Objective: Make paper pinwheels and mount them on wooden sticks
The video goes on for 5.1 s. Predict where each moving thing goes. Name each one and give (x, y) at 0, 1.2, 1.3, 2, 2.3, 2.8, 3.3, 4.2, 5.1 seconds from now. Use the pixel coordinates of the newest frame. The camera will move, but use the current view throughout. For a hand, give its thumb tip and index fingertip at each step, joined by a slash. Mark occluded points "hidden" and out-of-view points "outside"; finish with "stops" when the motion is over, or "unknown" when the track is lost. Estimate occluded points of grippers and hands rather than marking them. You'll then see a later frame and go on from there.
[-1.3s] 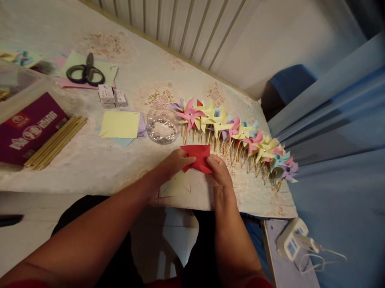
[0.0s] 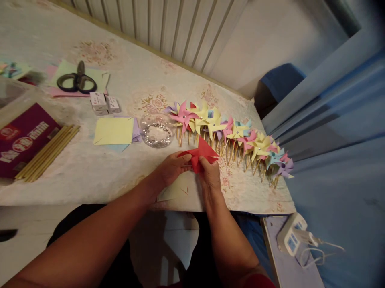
red paper pinwheel: (200, 156) (192, 154) (191, 153) (186, 149) (187, 150) (188, 151) (187, 151) (189, 152) (191, 153)
left hand: (194, 156)/(196, 154) (192, 157)/(192, 158) (191, 155)/(191, 156) (185, 152)/(185, 149) (185, 152)/(186, 151) (188, 154)/(187, 157) (186, 153)/(187, 153) (189, 155)/(187, 156) (190, 157)/(189, 157)
right hand: (199, 156)/(201, 153) (196, 157)/(196, 156) (200, 157)/(200, 159) (194, 163)/(189, 158) (194, 165)/(188, 158) (192, 163)/(188, 160) (195, 163)/(190, 160) (193, 159)/(192, 164) (193, 158)/(192, 165)

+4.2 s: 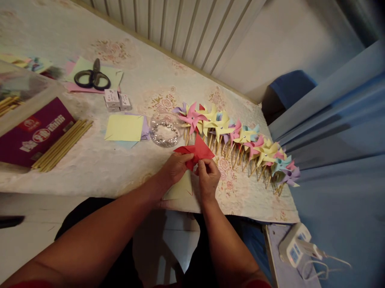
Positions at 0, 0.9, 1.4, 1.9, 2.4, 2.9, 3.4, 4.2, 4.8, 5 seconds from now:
red paper pinwheel: (197, 153) (198, 154) (197, 153) (197, 154) (198, 163) (199, 169) (204, 159) (202, 158) (199, 158) (198, 156)
left hand: (196, 156)/(195, 156) (197, 158)/(196, 158) (197, 158)/(197, 157) (197, 157)/(199, 156) (195, 166)/(197, 165) (194, 173)/(190, 173) (200, 158)/(199, 162) (202, 160)/(201, 160) (200, 160)/(199, 160) (198, 157)/(197, 156)
right hand: (200, 160)/(198, 165) (200, 159)/(199, 166) (200, 159)/(198, 165) (209, 157)/(207, 162) (204, 163)/(202, 162) (197, 170)/(200, 171) (202, 160)/(203, 162) (202, 158)/(202, 160) (199, 158)/(200, 159) (205, 157)/(204, 157)

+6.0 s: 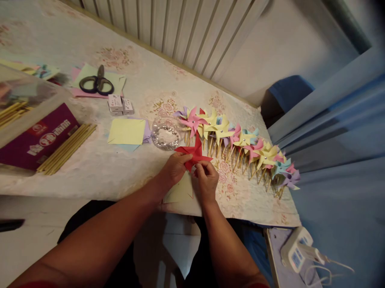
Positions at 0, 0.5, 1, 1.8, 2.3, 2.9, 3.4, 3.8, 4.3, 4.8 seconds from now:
red paper pinwheel: (195, 154) (195, 155) (197, 155) (199, 156) (200, 156) (198, 162) (198, 164) (197, 164) (195, 164) (185, 160)
left hand: (195, 157)/(194, 157) (197, 160)/(196, 162) (200, 161)/(199, 164) (201, 162)/(201, 164) (202, 162)/(202, 165) (199, 166)/(201, 163) (199, 169)/(201, 168) (195, 170)/(195, 170) (193, 169)/(195, 168) (183, 163)/(187, 161)
right hand: (197, 164)/(195, 166) (200, 162)/(199, 168) (200, 161)/(201, 168) (201, 161)/(202, 169) (201, 161)/(202, 169) (202, 164)/(200, 165) (198, 167)/(198, 167) (196, 168)/(196, 168) (193, 168)/(195, 167) (204, 146)/(206, 148)

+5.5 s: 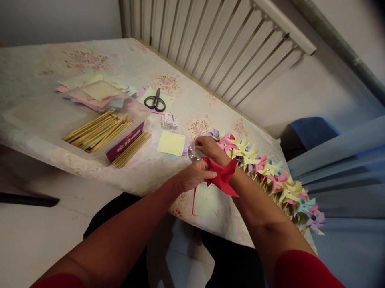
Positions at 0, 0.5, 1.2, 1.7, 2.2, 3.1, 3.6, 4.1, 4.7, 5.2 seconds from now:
red paper pinwheel: (221, 176) (221, 176) (226, 176) (230, 179) (229, 176) (227, 173) (230, 175) stops
small metal pin: hidden hidden hidden hidden hidden hidden (239, 182) (231, 180) (230, 180) hidden
left hand: (220, 177)/(220, 175) (220, 176)/(221, 174) (226, 177)/(228, 175) (229, 180)/(230, 179) (229, 177)/(227, 176) (227, 175)/(224, 175) (231, 178)/(226, 178) (232, 179)/(228, 179) (231, 179)/(228, 180) (229, 180)/(228, 181)
right hand: (199, 148)/(196, 149) (199, 148)/(197, 150) (231, 179)/(232, 182) (227, 193)/(226, 193) (229, 191)/(228, 198) (231, 195)/(228, 197) (242, 184)/(239, 186) (234, 181)/(231, 183) stops

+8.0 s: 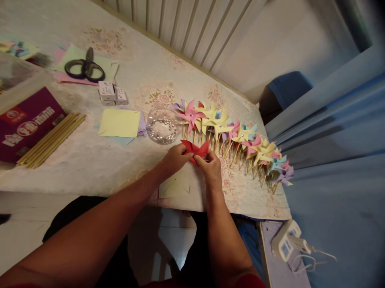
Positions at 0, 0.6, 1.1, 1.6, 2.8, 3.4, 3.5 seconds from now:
red paper pinwheel: (196, 150) (196, 153) (197, 154) (197, 154) (186, 150) stops
left hand: (193, 155)/(194, 156) (193, 156)/(196, 153) (195, 158)/(199, 156) (195, 159)/(197, 157) (187, 150)/(187, 147) (183, 150)/(182, 147) (183, 150)/(181, 147)
right hand: (194, 155)/(199, 155) (194, 156)/(194, 155) (194, 157)/(195, 157) (195, 157)/(195, 157) (200, 160)/(198, 163) (197, 160)/(194, 160) (197, 160)/(194, 160)

